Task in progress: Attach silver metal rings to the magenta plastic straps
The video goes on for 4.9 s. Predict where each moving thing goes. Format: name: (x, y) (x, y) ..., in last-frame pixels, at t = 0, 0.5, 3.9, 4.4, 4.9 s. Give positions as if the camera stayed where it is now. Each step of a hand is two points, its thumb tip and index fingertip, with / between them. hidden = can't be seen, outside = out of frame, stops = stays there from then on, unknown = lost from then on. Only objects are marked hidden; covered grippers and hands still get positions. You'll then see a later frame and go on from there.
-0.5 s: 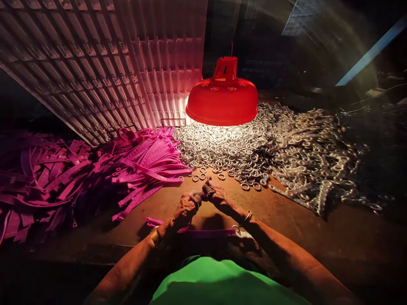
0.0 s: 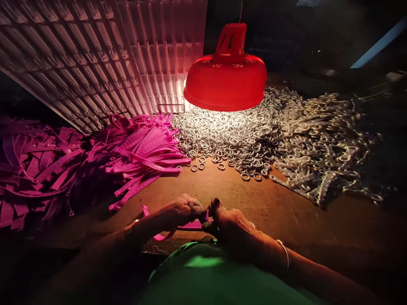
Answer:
silver metal ring: (209, 210) (213, 220) hidden hidden hidden
silver metal ring: hidden hidden hidden (204, 168) (198, 176)
left hand: (212, 212)/(198, 221) (215, 224)/(209, 239) (199, 198)/(200, 199) (198, 175)/(198, 174) (195, 179)/(193, 184)
right hand: (210, 225)/(207, 216) (208, 240)/(213, 232) (219, 132)/(215, 129) (209, 175)/(209, 176) (199, 177)/(200, 179)

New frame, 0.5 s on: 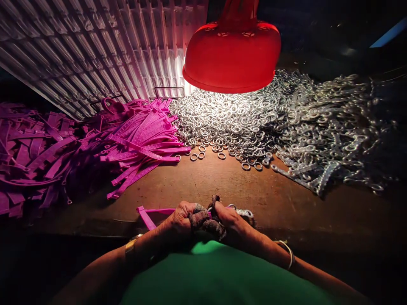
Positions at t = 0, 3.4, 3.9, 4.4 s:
silver metal ring: hidden hidden (204, 158) (198, 165)
left hand: (214, 214)/(207, 228) (198, 187)/(199, 188) (198, 164)/(197, 164) (194, 169)/(192, 173)
right hand: (206, 228)/(212, 220) (221, 118)/(216, 115) (209, 164)/(209, 165) (198, 167)/(199, 169)

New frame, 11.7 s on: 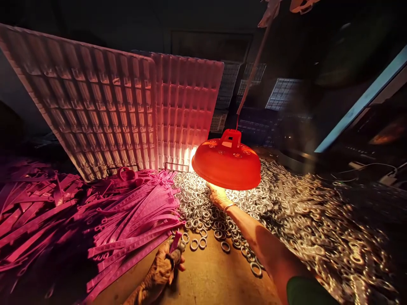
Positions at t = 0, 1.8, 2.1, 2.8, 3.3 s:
magenta plastic strap: hidden (153, 301) outside outside outside
silver metal ring: hidden (202, 258) (210, 254) (205, 265) (210, 287)
right hand: (213, 193)/(205, 189) (203, 268)/(201, 268) (209, 257)/(210, 251) (205, 274)/(208, 275) outside

